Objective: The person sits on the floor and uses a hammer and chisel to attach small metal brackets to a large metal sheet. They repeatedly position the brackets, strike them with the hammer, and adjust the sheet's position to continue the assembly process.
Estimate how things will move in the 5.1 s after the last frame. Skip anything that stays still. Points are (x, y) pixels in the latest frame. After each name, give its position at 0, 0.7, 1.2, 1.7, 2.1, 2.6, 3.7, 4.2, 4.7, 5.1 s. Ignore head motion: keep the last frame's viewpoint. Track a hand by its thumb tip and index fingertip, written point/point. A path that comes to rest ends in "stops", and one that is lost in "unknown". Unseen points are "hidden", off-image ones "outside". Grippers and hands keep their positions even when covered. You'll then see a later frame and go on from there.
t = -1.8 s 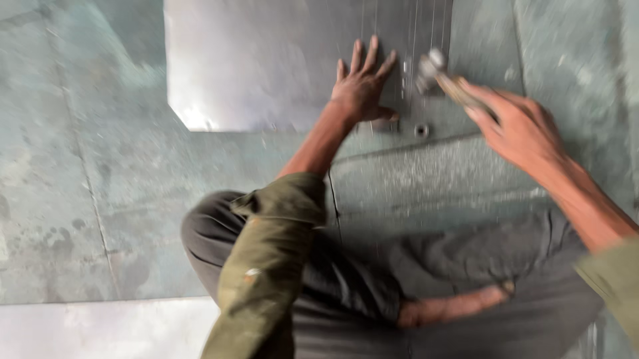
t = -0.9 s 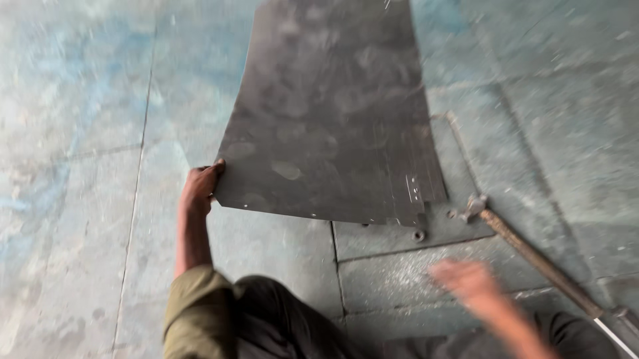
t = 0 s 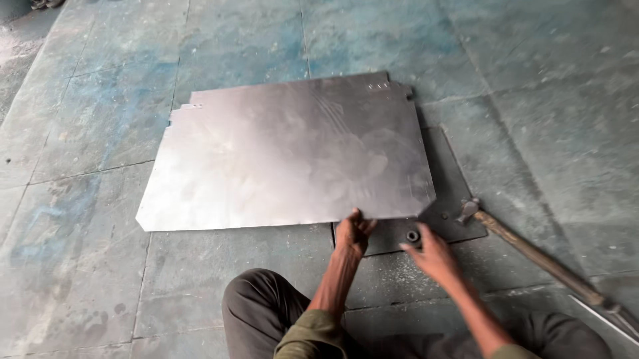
large metal sheet: (290, 155) (311, 157) (302, 146) (302, 146) (302, 146) (302, 146) (302, 146) (286, 157) (337, 156) (341, 161)
ball-peen hammer with wooden handle: (534, 256) (534, 256) (534, 256) (577, 269) (547, 252) (495, 240) (500, 343) (442, 352) stops
thin steel punch chisel: (604, 319) (604, 319) (635, 345) (548, 287) (393, 182) (388, 181) (398, 212) (421, 216) (338, 145) (385, 170)
small round metal nut: (412, 236) hidden hidden hidden hidden hidden hidden hidden (400, 220) hidden
left hand: (354, 209)/(361, 211) (377, 223)/(387, 233) (441, 248)/(446, 255) (509, 302)/(525, 288) (393, 185)/(396, 187) (393, 182)/(397, 185) (419, 213)/(425, 213) (410, 223)/(414, 219) (330, 153)/(333, 156) (387, 180)/(394, 185)
right hand: (405, 237)/(419, 225) (437, 216)/(431, 221) outside/(633, 349) (584, 278)/(594, 264) (538, 266)/(545, 247) (502, 257)/(512, 224) (502, 348)/(498, 313) (430, 224)/(420, 227) (479, 194)/(473, 196) (494, 202)/(485, 210)

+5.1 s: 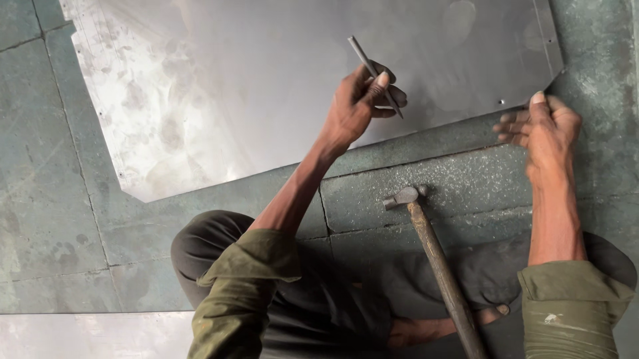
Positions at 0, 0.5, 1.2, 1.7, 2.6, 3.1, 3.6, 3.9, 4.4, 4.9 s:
large metal sheet: (310, 55) (287, 71) (287, 71) (287, 71) (425, 31) (414, 25) (414, 25) (414, 25) (438, 53) (483, 37)
ball-peen hammer with wooden handle: (442, 274) (454, 278) outside (446, 284) (446, 284) (453, 271) (558, 138) (519, 162) (438, 285) (438, 285)
thin steel punch chisel: (376, 77) (381, 86) (438, 106) (401, 100) (352, 144) (379, 82) (427, 110) (422, 112) (330, 116) (337, 137)
left hand: (381, 79)/(392, 83) (388, 81)/(398, 85) (418, 128)/(443, 114) (402, 112)/(404, 112) (349, 135)/(346, 145) (392, 90)/(393, 91) (413, 127)/(431, 106) (412, 125)/(422, 109) (330, 129)/(323, 125) (337, 130)/(330, 135)
right hand: (531, 96)/(515, 108) (418, 244)/(434, 202) (561, 167)/(585, 144) (455, 175)/(445, 176) (568, 105)/(555, 112) (417, 253)/(431, 207) (546, 156)/(573, 120) (521, 191)/(540, 167) (460, 132)/(453, 145) (557, 110)/(545, 111)

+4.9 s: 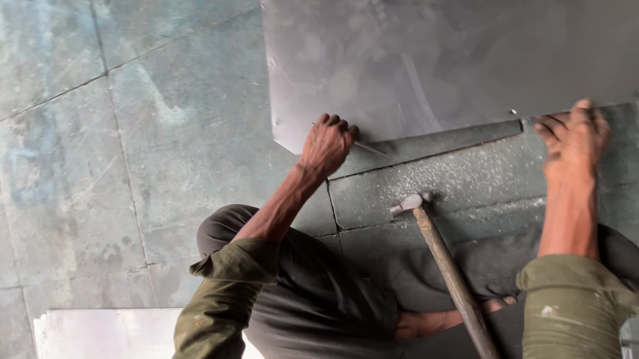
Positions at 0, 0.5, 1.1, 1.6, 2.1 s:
large metal sheet: (489, 30) (504, 33) (492, 30) stops
ball-peen hammer with wooden handle: (451, 279) (451, 279) (558, 242) (584, 140) (436, 289)
thin steel punch chisel: (349, 140) (365, 123) (414, 102) (425, 121) (320, 77)
left hand: (348, 132)/(343, 138) (369, 127)/(370, 129) (420, 117)/(419, 108) (417, 141)/(422, 133) (317, 97)/(323, 86)
right hand: (585, 99)/(572, 101) (528, 157)/(520, 166) (530, 247)/(535, 240) (512, 170)/(550, 152) (467, 146)/(454, 152)

